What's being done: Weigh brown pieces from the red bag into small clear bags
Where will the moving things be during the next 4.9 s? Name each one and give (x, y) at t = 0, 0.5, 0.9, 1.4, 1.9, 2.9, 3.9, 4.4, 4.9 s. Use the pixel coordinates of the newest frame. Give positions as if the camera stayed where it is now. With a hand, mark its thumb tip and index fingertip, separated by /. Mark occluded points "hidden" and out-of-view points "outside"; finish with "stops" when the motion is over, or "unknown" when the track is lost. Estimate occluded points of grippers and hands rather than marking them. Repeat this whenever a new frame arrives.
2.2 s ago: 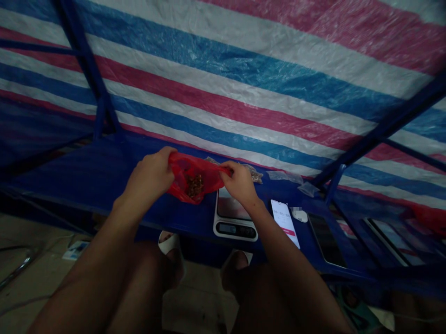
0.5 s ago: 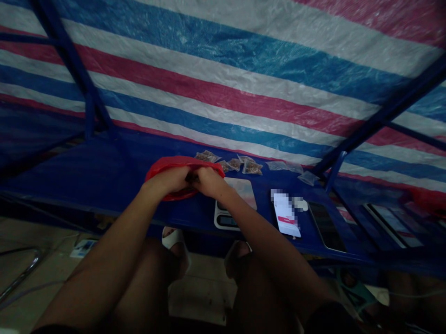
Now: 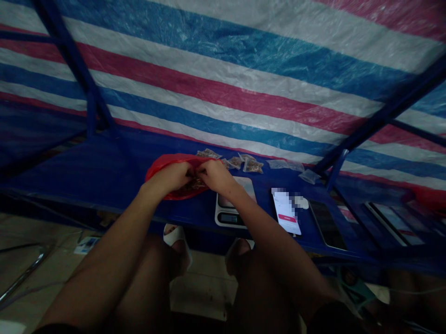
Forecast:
left hand: (189, 178)/(192, 180) (191, 179)/(196, 181) (196, 182)/(199, 183) (199, 184)/(202, 185) (199, 184)/(202, 185) (214, 183)/(216, 184) (240, 179)/(246, 181) (241, 183)/(251, 185) (195, 183)/(200, 185)
right hand: (203, 174)/(198, 178) (206, 176)/(201, 179) (232, 173)/(228, 171) (240, 181)/(236, 181) (243, 181)/(239, 183) (237, 182)/(233, 176) (259, 161)/(253, 159) (262, 162)/(255, 160) (258, 166)/(252, 165)

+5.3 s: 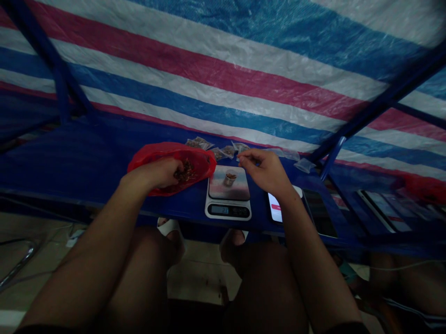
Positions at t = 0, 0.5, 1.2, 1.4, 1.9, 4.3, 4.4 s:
left hand: (175, 181)/(184, 177) (181, 173)/(184, 175) (233, 173)/(239, 175) (232, 174)/(241, 174) (233, 173)/(240, 173) (185, 164)/(189, 162) (185, 164)/(190, 163)
right hand: (240, 159)/(235, 160) (239, 161)/(234, 162) (243, 163)/(238, 166) (244, 164)/(239, 168) (242, 165)/(236, 169) (236, 168)/(232, 170) (236, 169)/(232, 170)

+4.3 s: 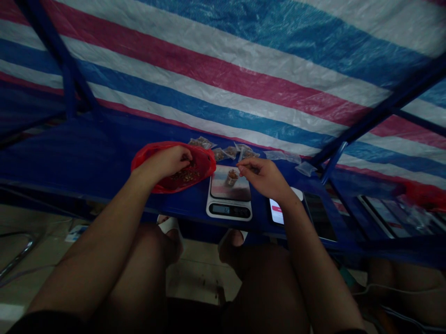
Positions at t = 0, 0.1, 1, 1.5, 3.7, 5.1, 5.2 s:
left hand: (187, 163)/(191, 161) (188, 163)/(192, 162) (235, 173)/(242, 175) (234, 175)/(240, 177) (188, 183)/(196, 185) (203, 173)/(204, 174) (213, 173)/(214, 173)

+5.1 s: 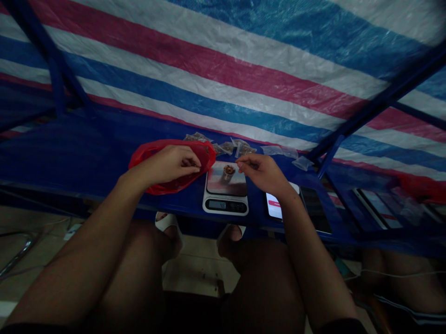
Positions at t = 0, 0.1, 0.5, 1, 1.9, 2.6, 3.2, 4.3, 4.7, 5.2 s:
left hand: (199, 169)/(200, 170) (208, 168)/(210, 169) (232, 168)/(236, 169) (233, 170)/(237, 172) (230, 166)/(238, 162) (218, 160)/(224, 160) (210, 163)/(215, 163) (209, 166)/(214, 171) stops
right hand: (239, 165)/(235, 167) (238, 164)/(234, 167) (237, 167)/(234, 171) (256, 164)/(250, 162) (251, 171)/(245, 170) (253, 174)/(246, 173) (244, 162)/(241, 164) (248, 166)/(245, 167) (238, 172)/(234, 173) (238, 167)/(236, 170)

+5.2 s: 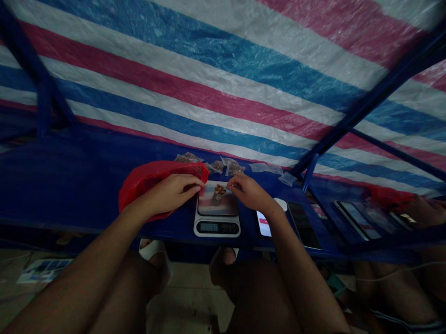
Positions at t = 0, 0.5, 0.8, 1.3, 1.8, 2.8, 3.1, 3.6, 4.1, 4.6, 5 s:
small clear plastic cup: (219, 194) (219, 194) (219, 194) (219, 194) (219, 194) (219, 194) (219, 194) (224, 193) (220, 188) (219, 186) (213, 181)
small clear zip bag: (259, 167) (259, 167) (259, 167) (259, 162) (259, 157) (214, 194) (206, 195) (200, 192) (202, 191) (201, 191) (202, 187)
left hand: (201, 188)/(205, 192) (200, 189)/(206, 191) (200, 189)/(205, 191) (200, 188)/(206, 192) (201, 186)/(207, 186) (218, 205)/(231, 175) (212, 205)/(218, 182) (209, 202)/(203, 186) (211, 198)/(205, 184) (212, 197)/(206, 185) (213, 194)/(209, 180)

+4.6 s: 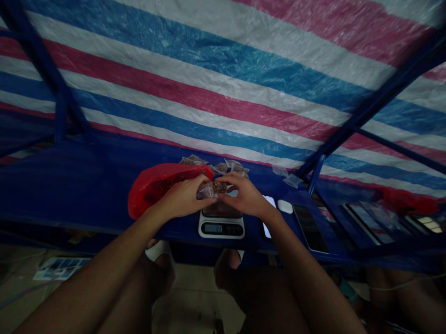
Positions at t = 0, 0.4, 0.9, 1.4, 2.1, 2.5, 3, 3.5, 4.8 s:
red plastic bag of brown pieces: (161, 186) (161, 186) (161, 186) (161, 186) (161, 186) (161, 186) (161, 186) (173, 187) (165, 190)
small clear plastic cup: (223, 187) (217, 183) (218, 179) (225, 193) (224, 195) (223, 197) (223, 197) (223, 197) hidden
small clear zip bag: (206, 192) (206, 188) (206, 187) (196, 179) (205, 184) (239, 170) (234, 172) (238, 176) (237, 180)
left hand: (216, 198)/(210, 186) (217, 195)/(213, 182) (218, 195)/(215, 179) (206, 177)/(204, 169) (215, 193)/(209, 171) (199, 182)/(197, 182) (174, 181)/(178, 177) (153, 185)/(148, 174) (170, 179)/(161, 176)
right hand: (219, 194)/(213, 183) (218, 190)/(214, 171) (220, 187)/(215, 169) (225, 197)/(220, 185) (213, 189)/(213, 191) (243, 161)/(241, 162) (240, 177)/(236, 178) (243, 177)/(245, 182) (197, 173)/(188, 160)

